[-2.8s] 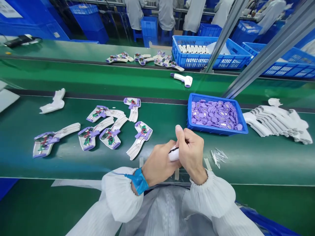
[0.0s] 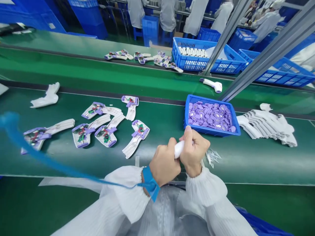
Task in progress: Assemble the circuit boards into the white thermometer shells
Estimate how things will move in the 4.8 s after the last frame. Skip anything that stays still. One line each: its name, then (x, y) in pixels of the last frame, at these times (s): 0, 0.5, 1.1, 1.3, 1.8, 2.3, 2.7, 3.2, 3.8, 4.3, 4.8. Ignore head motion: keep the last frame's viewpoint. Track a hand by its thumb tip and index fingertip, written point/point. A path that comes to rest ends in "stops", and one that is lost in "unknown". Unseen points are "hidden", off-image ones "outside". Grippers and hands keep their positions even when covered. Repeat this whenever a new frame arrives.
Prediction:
white thermometer body: (179, 149) (179, 156) (165, 141) (173, 141) (165, 149) (168, 155) (172, 148) (173, 148) (175, 151) (177, 150) (173, 155)
purple battery cap: hidden hidden hidden hidden (199, 123) (182, 137) (191, 141) (189, 144) (190, 151) hidden hidden
left hand: (174, 158)/(176, 154) (173, 161)/(179, 159) (168, 146)/(163, 142) (169, 145)/(170, 137) (174, 135)/(173, 141) (179, 145)/(180, 146) (180, 149)/(179, 144) (180, 151)/(180, 141) (181, 152)/(178, 147) (186, 151)/(182, 147) (172, 135)/(166, 147)
right hand: (188, 133)/(182, 146) (177, 139)/(179, 155) (196, 119)/(197, 118) (200, 118)/(197, 118) (201, 123)/(197, 120) (188, 144)/(182, 137) (190, 141)/(188, 137) (190, 145)/(183, 137) (187, 148)/(182, 144) (190, 148)/(185, 144) (178, 158)/(175, 153)

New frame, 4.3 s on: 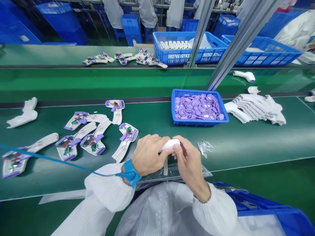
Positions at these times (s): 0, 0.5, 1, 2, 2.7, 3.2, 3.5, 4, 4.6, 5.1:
white thermometer body: (169, 145) (164, 149) (161, 148) (84, 73) (125, 74) stops
shell half with circuit board: (116, 109) (116, 109) (116, 109) (114, 111) (151, 140) (162, 142) (152, 137) (158, 140) (163, 139) (164, 144)
white shell cover: hidden hidden hidden hidden hidden hidden hidden (237, 107) (163, 149) (184, 150)
left hand: (173, 145)/(170, 141) (158, 131)/(154, 144) (156, 124)/(155, 137) (87, 85)/(78, 85) (153, 145)/(149, 143) (165, 144)/(163, 142) (151, 134)/(150, 142) (156, 136)/(158, 139) (166, 141)/(168, 140) (167, 155)/(170, 156)
right hand: (176, 141)/(172, 138) (165, 153)/(164, 148) (158, 151)/(160, 152) (113, 115)/(124, 112) (159, 143)/(151, 130) (175, 140)/(174, 148) (201, 142)/(205, 141) (233, 110)/(239, 113) (177, 145)/(174, 141) (151, 131)/(161, 144)

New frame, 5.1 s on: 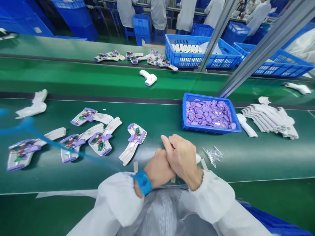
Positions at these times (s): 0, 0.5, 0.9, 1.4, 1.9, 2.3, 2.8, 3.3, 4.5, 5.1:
shell half with circuit board: (173, 149) (177, 154) (161, 145) (160, 143) (168, 130) (170, 145) (172, 147) (169, 156) (125, 79) (125, 79)
shell half with circuit board: (134, 140) (134, 140) (134, 140) (134, 140) (134, 140) (134, 140) (134, 140) (134, 140) (142, 127) (178, 147)
white shell cover: (197, 158) (176, 156) (159, 149) (165, 142) (171, 131) (170, 145) (172, 149) (169, 158) (125, 79) (125, 79)
purple battery cap: hidden hidden hidden (201, 126) (208, 135) (189, 135) (192, 144) (161, 146) hidden hidden
left hand: (178, 160)/(181, 162) (182, 159)/(176, 155) (160, 152)/(159, 139) (155, 147)/(157, 139) (177, 137)/(166, 132) (188, 147)/(182, 144) (181, 146)/(178, 144) (168, 138)/(162, 152) (98, 90)/(96, 93) (183, 149)/(180, 148)
right hand: (164, 134)/(173, 149) (176, 128)/(176, 148) (191, 117)/(192, 115) (205, 125)/(200, 124) (210, 137)/(206, 133) (194, 139)/(188, 132) (187, 143)/(181, 140) (172, 157)/(172, 155) (126, 142)/(122, 141) (190, 149)/(188, 150)

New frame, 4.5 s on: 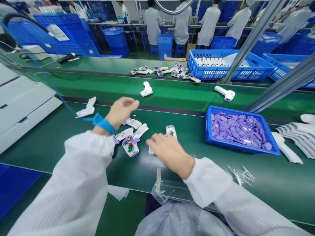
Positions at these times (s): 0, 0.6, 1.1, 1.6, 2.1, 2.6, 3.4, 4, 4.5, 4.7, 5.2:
shell half with circuit board: (169, 134) (203, 160) (184, 148) (200, 160) (199, 157) (190, 154) (179, 150) (173, 156) (192, 170) (188, 173) (187, 162)
white shell cover: (286, 147) (286, 147) (286, 141) (287, 166) (203, 166) (193, 160) (182, 152) (175, 156) (194, 170) (189, 173) (188, 162)
purple battery cap: hidden hidden hidden hidden hidden hidden hidden hidden (201, 142) (201, 149) (200, 155)
left hand: (140, 100)/(136, 102) (211, 163)/(208, 162) (197, 149)/(189, 146) (203, 148)/(207, 156) (212, 166)/(209, 161) unknown
right hand: (155, 147)/(152, 145) (222, 165)/(219, 165) (282, 147)/(288, 145) (289, 176)/(306, 173) (213, 170)/(214, 161) (200, 138)/(206, 157) (217, 126)/(214, 125) (227, 124)/(215, 123) (219, 146)/(213, 143) (219, 156)/(213, 151) (212, 164)/(207, 153)

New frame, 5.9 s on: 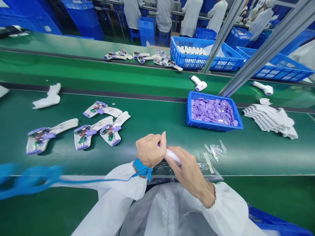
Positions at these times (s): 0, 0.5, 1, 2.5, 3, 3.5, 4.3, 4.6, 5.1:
shell half with circuit board: (172, 156) (164, 148) (116, 88) (146, 67) stops
shell half with circuit board: (113, 130) (113, 130) (113, 130) (165, 132) hidden hidden (177, 143) (170, 149) (175, 150)
white shell cover: (172, 157) (164, 149) (116, 88) (146, 67) stops
white shell cover: hidden hidden hidden hidden (256, 110) (256, 113) (176, 147) (170, 149) (174, 150)
purple battery cap: (159, 144) (156, 132) (129, 71) (134, 64) stops
left hand: (165, 133)/(159, 146) (162, 121)/(159, 135) (97, 77)/(100, 91) (172, 129)/(167, 129) unknown
right hand: (169, 157)/(166, 150) (163, 144)/(164, 153) (138, 123)/(132, 121) (215, 143)/(216, 145) (256, 111)/(261, 108) (258, 118)/(261, 121) (184, 151)/(181, 140) (170, 130)/(175, 141) (176, 125)/(177, 141)

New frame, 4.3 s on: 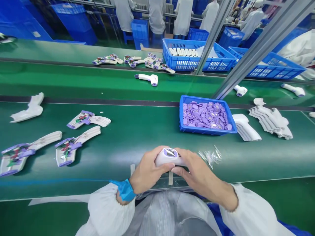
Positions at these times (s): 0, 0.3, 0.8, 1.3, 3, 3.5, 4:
shell half with circuit board: (170, 153) (162, 161) (164, 162) (144, 146) hidden hidden (165, 155)
white shell cover: (167, 161) (157, 164) (156, 166) (146, 146) hidden hidden (167, 156)
left hand: (174, 162)/(172, 152) (172, 165)/(173, 163) (174, 165)/(170, 161) (143, 151)/(142, 141) unknown
right hand: (176, 165)/(173, 152) (160, 141)/(166, 153) (166, 137)/(169, 153) (190, 117)/(187, 113) unknown

